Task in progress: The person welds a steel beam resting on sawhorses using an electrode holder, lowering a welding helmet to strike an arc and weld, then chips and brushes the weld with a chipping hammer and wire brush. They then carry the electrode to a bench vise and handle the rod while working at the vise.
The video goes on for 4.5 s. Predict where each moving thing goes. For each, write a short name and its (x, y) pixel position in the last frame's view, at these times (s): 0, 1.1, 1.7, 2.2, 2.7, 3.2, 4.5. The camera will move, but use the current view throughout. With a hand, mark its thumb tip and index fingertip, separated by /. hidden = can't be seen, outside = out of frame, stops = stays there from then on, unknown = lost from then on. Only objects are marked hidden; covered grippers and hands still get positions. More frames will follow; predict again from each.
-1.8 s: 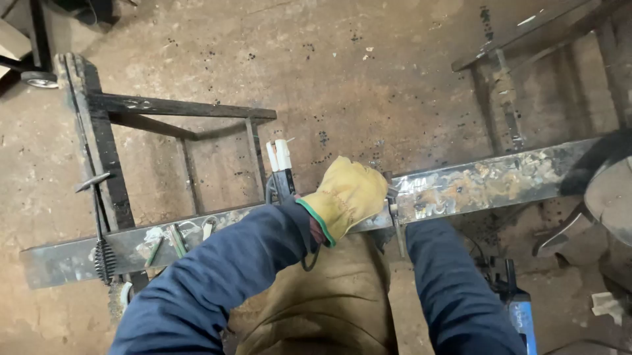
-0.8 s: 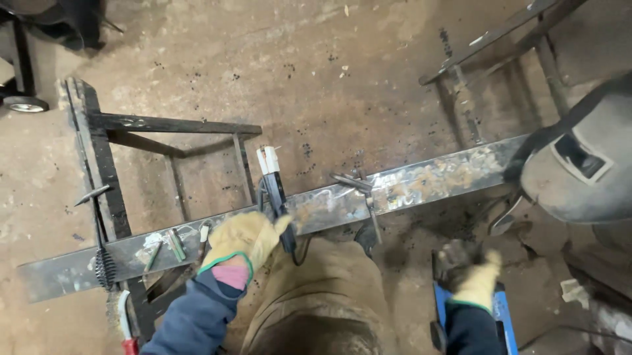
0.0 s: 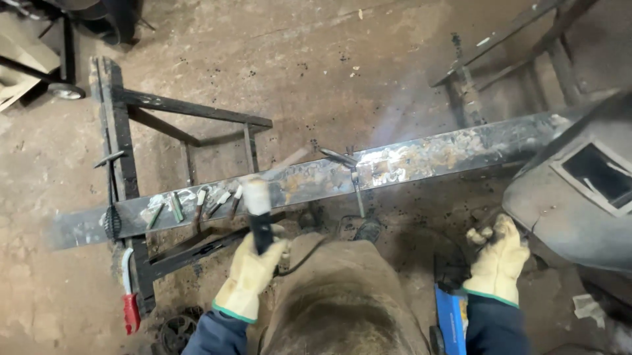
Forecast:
black electrode holder with white jaws: (261, 225) (297, 216) (296, 213) (298, 222) (296, 222) (297, 226) (277, 222)
gray handheld welding shield: (583, 187) (474, 236) (505, 247) (515, 245) (428, 230) (516, 240) (398, 229)
left hand: (280, 240)/(275, 227) (292, 231)/(283, 211) (279, 219)/(286, 201) (288, 231)/(283, 217) (291, 231)/(285, 214) (289, 234)/(286, 222) (284, 234)/(287, 212)
right hand: (499, 220)/(494, 228) (379, 291)/(369, 302) (395, 293)/(382, 304) (398, 295)/(391, 304) (364, 296)/(357, 299) (400, 293)/(386, 302) (353, 297)/(349, 306)

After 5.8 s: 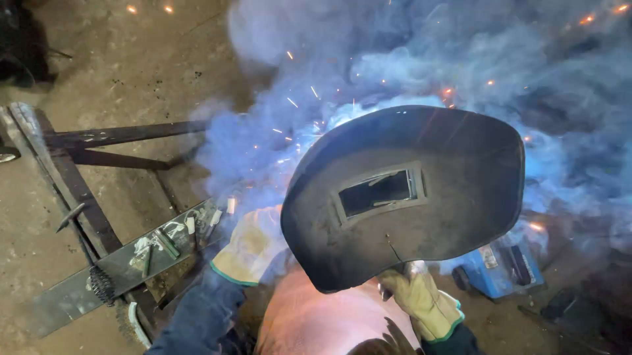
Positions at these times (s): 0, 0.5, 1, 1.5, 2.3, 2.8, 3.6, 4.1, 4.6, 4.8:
black electrode holder with white jaws: hidden (265, 202) (248, 163) (245, 160) (260, 164) stops
gray handheld welding shield: (400, 192) (509, 151) (574, 54) (577, 43) stops
metal C-clamp: (321, 136) (321, 136) (321, 136) (321, 136) (340, 142) (343, 145) (335, 143) (327, 153) (320, 148) (320, 148)
long joined green and dark rod: (353, 159) (353, 159) (353, 159) (353, 159) (353, 159) (353, 159) (353, 159) (358, 158) (402, 185) (436, 191)
left hand: (283, 247)/(294, 220) (279, 223)/(273, 207) (268, 184)/(250, 178) (284, 172)/(255, 185) (328, 137)/(318, 134) (317, 135)/(318, 135) (313, 138)/(313, 134) (313, 152)/(312, 140) (365, 193)/(352, 181) (415, 211)/(404, 203)
right hand: (383, 272)/(380, 274) (426, 245)/(419, 248) (500, 110)/(493, 115) (494, 89)/(483, 97) (347, 159)/(360, 147) (353, 177)/(359, 167) (378, 164)/(370, 159) (381, 187)/(369, 189) (440, 170)/(429, 173) (465, 119)/(446, 125)

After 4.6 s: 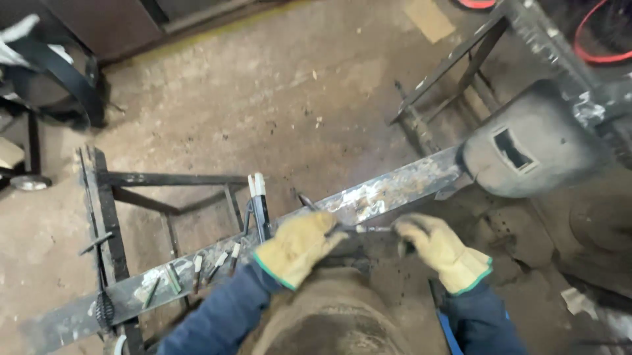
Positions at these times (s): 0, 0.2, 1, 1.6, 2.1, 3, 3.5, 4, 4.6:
long joined green and dark rod: (363, 229) (388, 237) (375, 210) (360, 214) (353, 220) (145, 343) (121, 309) (126, 302) (126, 302)
left hand: (341, 237)/(333, 228) (378, 256)/(372, 251) (370, 241)/(373, 233) (370, 245)/(370, 239) (363, 248)/(366, 243) (176, 351)/(179, 345) (140, 326)/(134, 326) (133, 348)/(129, 347) (230, 306)/(220, 302)
right hand: (400, 228)/(394, 230) (419, 192)/(407, 195) (412, 199)/(403, 196) (402, 207)/(391, 206) (396, 209)/(388, 207) (337, 290)/(337, 283) unknown

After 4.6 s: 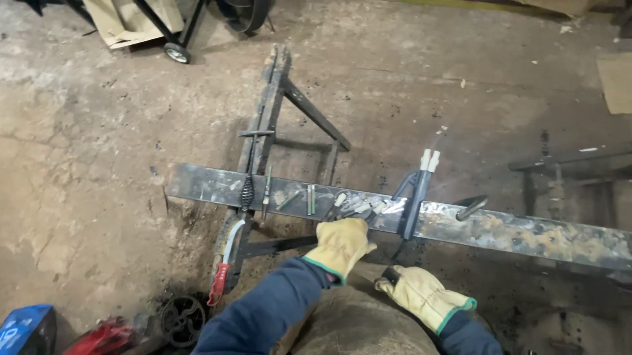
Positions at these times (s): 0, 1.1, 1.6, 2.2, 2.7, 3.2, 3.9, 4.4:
short dark rod with white tip: (373, 214) hidden hidden outside (509, 236) (514, 225) (520, 226) (522, 225)
left hand: (370, 246)/(356, 237) (522, 320)/(517, 298) (605, 316)/(598, 287) outside (540, 217)/(534, 214) (532, 203)/(526, 197) (518, 192)/(511, 189) (499, 197)/(490, 195)
right hand: (381, 283)/(385, 276) (545, 273)/(540, 263) (503, 272)/(497, 265) (561, 296)/(552, 289) (517, 270)/(516, 267) (535, 257)/(543, 255) (532, 242)/(551, 230) (530, 239)/(552, 231)

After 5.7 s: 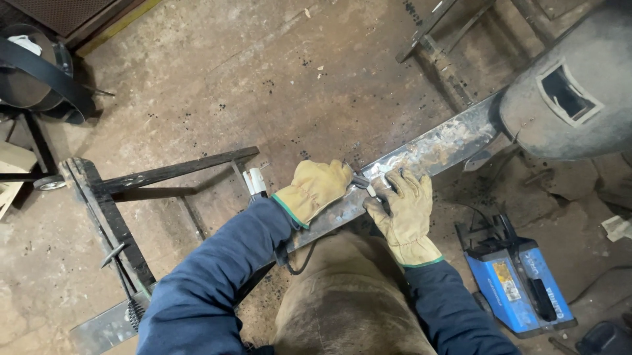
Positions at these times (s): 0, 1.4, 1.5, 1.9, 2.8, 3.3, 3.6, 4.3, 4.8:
metal C-clamp: (357, 180) (361, 181) (361, 182) (363, 185) (371, 187) (371, 188) (362, 182) stops
left hand: (335, 184)/(340, 174) (341, 180)/(343, 174) (340, 179)/(342, 174) (344, 175)/(344, 174) (335, 204)/(340, 202) (322, 212)/(332, 200) (337, 178)/(337, 167) (350, 184)/(346, 171) (354, 187)/(350, 168)
right hand: (369, 200)/(376, 183) (395, 187)/(382, 175) (395, 189)/(384, 179) (394, 188)/(384, 180) (380, 187)/(375, 182) (371, 189)/(370, 182) (368, 196)/(371, 186) (374, 211)/(376, 191) (370, 213)/(375, 189)

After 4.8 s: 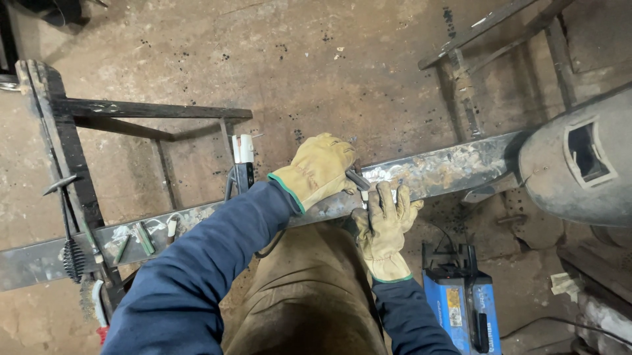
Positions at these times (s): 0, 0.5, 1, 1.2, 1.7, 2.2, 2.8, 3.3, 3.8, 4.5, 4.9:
black electrode holder with white jaws: (244, 176) (244, 176) (244, 176) (244, 176) (244, 176) (244, 176) (244, 176) (243, 177) (228, 210) (270, 222) (288, 232)
metal C-clamp: (357, 178) (347, 169) stops
short green rod: (121, 248) (121, 248) (121, 248) (121, 248) (116, 241) (220, 248) (342, 256) (367, 207) stops
left hand: (351, 183)/(351, 162) (334, 198)/(332, 158) (266, 325)/(251, 308) (224, 317)/(211, 304) (90, 280)/(84, 276) (125, 280)/(128, 269) (325, 281)/(323, 269) (260, 201)/(234, 209) (238, 233)/(243, 230) (283, 257)/(277, 246) (290, 263)/(279, 242)
right hand: (357, 214)/(370, 190) (355, 218)/(380, 194) (355, 255)/(353, 234) (330, 271)/(323, 259) (253, 299)/(249, 292) (214, 335)/(224, 318) (347, 289)/(347, 284) (367, 231)/(368, 227) stops

